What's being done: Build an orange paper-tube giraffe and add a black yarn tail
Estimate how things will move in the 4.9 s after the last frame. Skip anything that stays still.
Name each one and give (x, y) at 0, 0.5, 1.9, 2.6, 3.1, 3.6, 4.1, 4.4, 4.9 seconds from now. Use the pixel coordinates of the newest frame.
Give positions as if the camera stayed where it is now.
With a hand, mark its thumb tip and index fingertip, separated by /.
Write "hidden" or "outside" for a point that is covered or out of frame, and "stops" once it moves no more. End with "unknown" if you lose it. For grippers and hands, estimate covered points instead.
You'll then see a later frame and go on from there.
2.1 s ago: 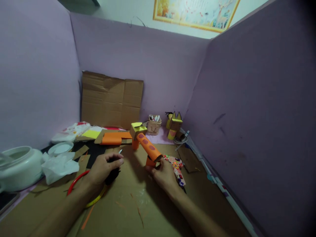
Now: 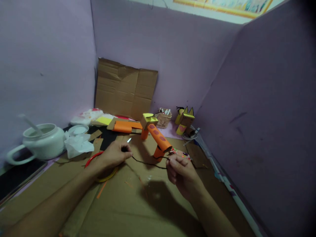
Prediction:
ball of black yarn: (123, 150) (127, 164) stops
looped black yarn strand: (150, 164) (153, 168) (157, 169) (152, 173) (148, 169) (144, 166) (146, 171) (154, 171) (155, 174)
left hand: (132, 154)/(131, 155) (153, 166)/(158, 167) (151, 175)/(148, 181) (155, 171)/(154, 175) (146, 160)/(144, 162) (134, 150)/(137, 155) (142, 163)/(147, 166) (150, 153)/(154, 156) (158, 164)/(157, 165)
right hand: (170, 160)/(169, 166) (160, 166)/(157, 169) (166, 165)/(166, 165) (154, 171)/(154, 164) (150, 171)/(150, 174) (148, 175)/(148, 177) (150, 169)/(147, 163) (156, 162)/(156, 166) (156, 164)/(155, 170)

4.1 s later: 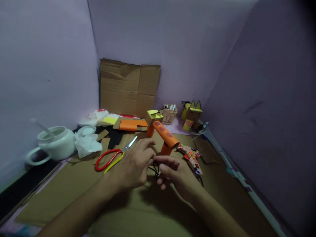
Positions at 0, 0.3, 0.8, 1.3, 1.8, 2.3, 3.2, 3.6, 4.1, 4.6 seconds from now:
looped black yarn strand: (155, 169) (164, 168) (165, 171) (164, 168) (164, 170) (166, 171) (166, 174) (169, 165) (172, 162) (174, 162)
left hand: (151, 160)/(156, 163) (159, 150)/(162, 153) (167, 161)/(167, 162) (163, 157)/(161, 161) (162, 156)/(164, 154) (168, 162)/(169, 158) (169, 162)/(168, 168) (170, 160)/(172, 167) (171, 170)/(167, 174) (175, 169)/(169, 176)
right hand: (160, 166)/(156, 160) (165, 159)/(165, 163) (166, 161)/(164, 167) (165, 164)/(166, 172) (169, 162)/(165, 166) (168, 164)/(166, 170) (166, 165)/(164, 170) (174, 156)/(173, 160) (178, 154)/(177, 159) (177, 154)/(175, 159)

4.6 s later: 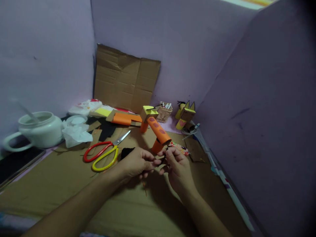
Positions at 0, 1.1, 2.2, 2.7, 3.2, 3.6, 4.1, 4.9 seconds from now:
looped black yarn strand: (162, 157) (153, 161) (163, 156) (161, 157) (161, 158) (161, 158) (162, 159) (164, 157)
left hand: (163, 164)/(156, 171) (150, 158)/(152, 161) (155, 161)/(154, 164) (160, 166)/(164, 162) (158, 166)/(157, 167) (157, 168)/(157, 168) (160, 169)/(158, 169) (163, 165)/(160, 164)
right hand: (166, 150)/(164, 154) (151, 161)/(151, 165) (165, 150)/(162, 149) (166, 151)/(161, 149) (166, 151)/(161, 149) (166, 151)/(160, 151) (167, 150)/(164, 152) (170, 150)/(168, 151)

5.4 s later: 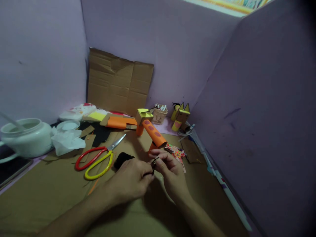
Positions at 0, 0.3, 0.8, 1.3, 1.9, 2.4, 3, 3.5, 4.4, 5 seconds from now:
looped black yarn strand: (154, 166) (150, 168) (150, 170) (150, 170) (150, 175) (151, 171) (156, 163) (150, 167) (145, 174) (162, 161)
left hand: (151, 176)/(145, 186) (145, 168)/(148, 173) (147, 163)/(150, 167) (147, 163)/(151, 165) (143, 164)/(146, 169) (147, 162)/(150, 162) (151, 164)/(150, 166) (145, 174)/(147, 178) (146, 164)/(151, 168) (150, 171)/(150, 165)
right hand: (156, 158)/(156, 161) (150, 161)/(150, 163) (150, 162)/(152, 165) (150, 162)/(150, 166) (147, 168)/(147, 170) (152, 168)/(151, 167) (163, 160)/(162, 159) (152, 166)/(153, 167) (144, 176)/(147, 176) (167, 158)/(165, 157)

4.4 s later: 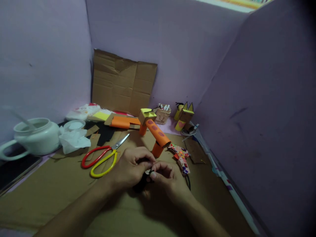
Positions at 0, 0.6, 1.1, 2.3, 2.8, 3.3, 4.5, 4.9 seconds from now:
ball of black yarn: (141, 184) (141, 184) (131, 166) (122, 155) stops
looped black yarn strand: (150, 174) (166, 161) (175, 156) (156, 165) (159, 165) (158, 169) (154, 174) (153, 174)
left hand: (150, 163)/(155, 167) (154, 170)/(154, 165) (126, 170)/(140, 161) (151, 172)/(154, 177) (139, 151)/(141, 154) (135, 151)/(142, 143) (153, 164)/(157, 166) (151, 163)/(152, 169)
right hand: (148, 175)/(151, 175) (172, 158)/(170, 157) (185, 153)/(181, 148) (156, 163)/(157, 167) (162, 158)/(160, 156) (159, 161)/(156, 160) (154, 164)/(153, 166) (154, 166)/(153, 168)

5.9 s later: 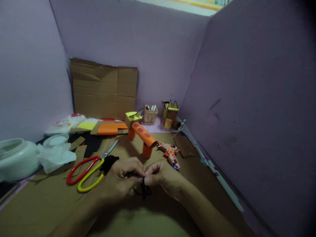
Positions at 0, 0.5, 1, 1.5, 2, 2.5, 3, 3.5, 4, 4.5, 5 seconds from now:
looped black yarn strand: (144, 188) (138, 165) (136, 168) (136, 168) (138, 177) (140, 178) (146, 170) (149, 166) (157, 154) (160, 158) (139, 176)
left hand: (144, 178)/(146, 183) (133, 159)/(132, 162) (131, 160)/(130, 165) (131, 160)/(131, 165) (136, 168)/(138, 173) (137, 170)/(139, 174) (145, 171)/(147, 165) (148, 167)/(146, 156) (145, 168)/(141, 175) (142, 170)/(145, 167) (144, 166)/(143, 170)
right hand: (142, 184)/(145, 180) (146, 161)/(138, 164) (147, 167)/(145, 169) (145, 163)/(141, 157) (139, 172)/(136, 172) (138, 173)/(137, 174) (143, 164)/(144, 165) (147, 160)/(146, 161) (164, 146)/(164, 149) (161, 147)/(161, 149) (139, 170)/(143, 165)

